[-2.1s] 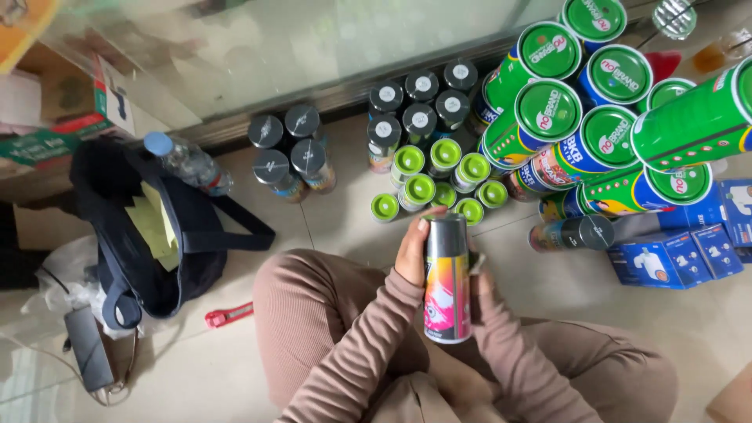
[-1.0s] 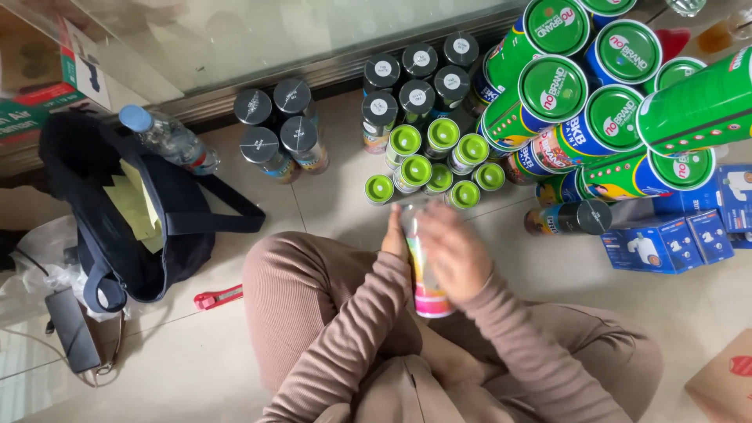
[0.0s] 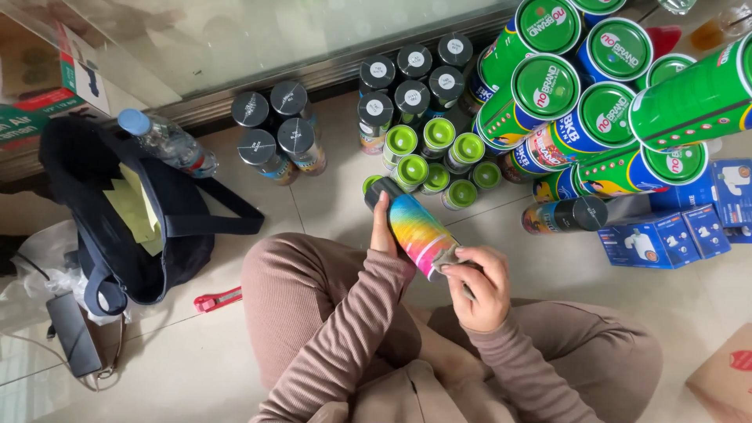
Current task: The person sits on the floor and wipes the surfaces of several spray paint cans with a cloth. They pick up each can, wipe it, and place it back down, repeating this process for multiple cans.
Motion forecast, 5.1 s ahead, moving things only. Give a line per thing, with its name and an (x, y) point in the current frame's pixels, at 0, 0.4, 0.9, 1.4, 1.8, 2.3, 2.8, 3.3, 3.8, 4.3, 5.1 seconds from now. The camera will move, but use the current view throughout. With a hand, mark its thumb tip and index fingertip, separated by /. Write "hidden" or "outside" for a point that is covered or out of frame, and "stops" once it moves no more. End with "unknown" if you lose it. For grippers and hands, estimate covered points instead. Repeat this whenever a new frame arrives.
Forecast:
rainbow spray paint can with black cap: (411, 227) (410, 231) (443, 277) (447, 248) (433, 215) (437, 218) (449, 248) (432, 220) (436, 237) (432, 231) (392, 213)
grey-beige wiping cloth: (448, 260) (486, 241) (467, 217) (471, 183) (413, 241) (419, 240) (482, 187) (405, 249) (447, 208) (500, 212) (451, 283)
left hand: (387, 192)/(415, 206) (380, 193)/(416, 206) (454, 238)/(459, 231) (436, 217)/(469, 249) (426, 212)/(435, 196) (431, 222)/(437, 203) (434, 224)/(467, 245) (424, 206)/(458, 211) (460, 260)/(435, 203) (421, 212)/(408, 201) (378, 193)/(395, 192)
right hand: (451, 269)/(446, 268) (487, 246)/(485, 239) (469, 211)/(448, 199) (464, 187)/(464, 175) (419, 270)/(402, 260) (422, 265)/(407, 255) (464, 192)/(470, 171) (402, 270)/(389, 258) (450, 210)/(441, 210) (514, 175)/(496, 171) (425, 258)/(429, 244)

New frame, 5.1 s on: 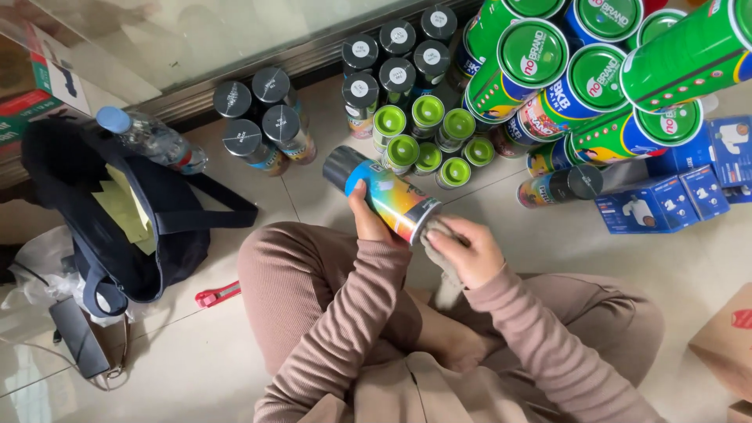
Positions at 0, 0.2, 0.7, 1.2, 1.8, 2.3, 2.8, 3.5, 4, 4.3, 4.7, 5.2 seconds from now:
rainbow spray paint can with black cap: (382, 195) (391, 199) (408, 178) (401, 185) (405, 190) (423, 220) (347, 144) (238, 41) stops
rainbow spray paint can with black cap: (559, 186) (559, 186) (559, 186) (559, 186) (559, 186) (559, 186) (559, 186) (559, 186) (559, 186) (559, 186) (552, 188) (501, 241)
grey-beige wiping cloth: (444, 261) (450, 225) (458, 249) (451, 276) (472, 247) (410, 199) (385, 167) (279, 54) (358, 66) (587, 181) (575, 182) (529, 191)
left hand: (365, 175)/(384, 174) (373, 170)/(399, 177) (382, 170)/(407, 162) (387, 169)/(406, 160) (383, 171)/(407, 169) (409, 180)/(446, 189) (348, 147)/(305, 108) (251, 56)/(195, 18) (266, 60)/(188, 19) (445, 165)/(426, 109) (537, 231)/(543, 191) (532, 253)/(493, 201)
right hand: (416, 238)/(421, 223) (443, 225)/(427, 222) (443, 237)/(447, 222) (452, 223)/(449, 218) (483, 215)/(491, 210) (412, 214)/(401, 205) (360, 177)/(372, 129) (263, 67)/(260, 16) (352, 65)/(364, 20) (588, 177)/(620, 148) (551, 192)/(573, 167) (514, 214)/(510, 207)

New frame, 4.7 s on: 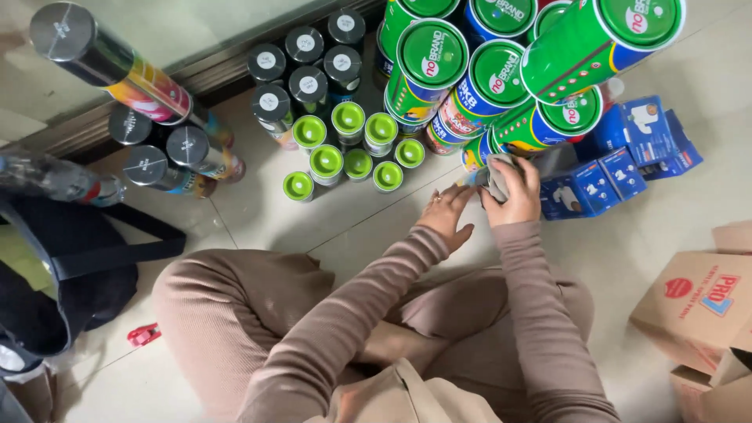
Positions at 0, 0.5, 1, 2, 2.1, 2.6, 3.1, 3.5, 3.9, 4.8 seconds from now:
rainbow spray paint can with black cap: (482, 183) (436, 242) (367, 217) (349, 197) (352, 197) (335, 202) (336, 213) (152, 163) (16, 115) (30, 86)
grey-beige wiping cloth: (499, 176) (443, 193) (401, 249) (399, 291) (401, 295) (415, 248) (367, 170) (145, 135) (24, 97) (73, 42)
left hand: (473, 227)/(474, 187) (462, 252)/(424, 203) (353, 183)/(376, 193) (356, 197)/(340, 182) (360, 197)/(346, 181) (330, 200)/(328, 170) (327, 213)/(300, 167) (216, 178)/(101, 138) (87, 123)/outside (100, 102)/outside
right hand: (479, 188)/(494, 163) (432, 217)/(426, 211) (408, 229)/(397, 221) (399, 263)/(415, 263) (402, 260)/(424, 252) (423, 251)/(441, 232) (366, 162)/(369, 134) (152, 166)/(139, 135) (32, 119)/(21, 102) (71, 57)/(63, 35)

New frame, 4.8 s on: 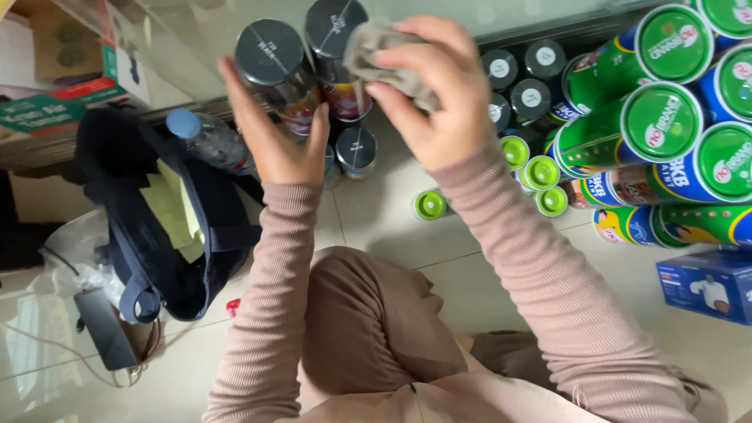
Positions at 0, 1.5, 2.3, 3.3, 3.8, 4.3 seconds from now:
rainbow spray paint can with black cap: (284, 80) (316, 98) stops
spray paint can with white-stickered dark cap: hidden (543, 286) (507, 278) (541, 279) (535, 285) (552, 280)
grey-beige wiping cloth: (388, 65) (524, 291) (531, 311) (552, 314) (562, 275) (538, 275)
left hand: (320, 101)/(226, 67) (544, 282)/(529, 243) (495, 238)/(486, 223) (519, 259)/(520, 235) (512, 261)/(506, 232) (534, 269)/(533, 246)
right hand: (375, 78)/(384, 57) (524, 319)/(516, 299) (524, 335)/(528, 306) (547, 318)/(545, 304) (544, 300)/(553, 276) (539, 309)/(531, 284)

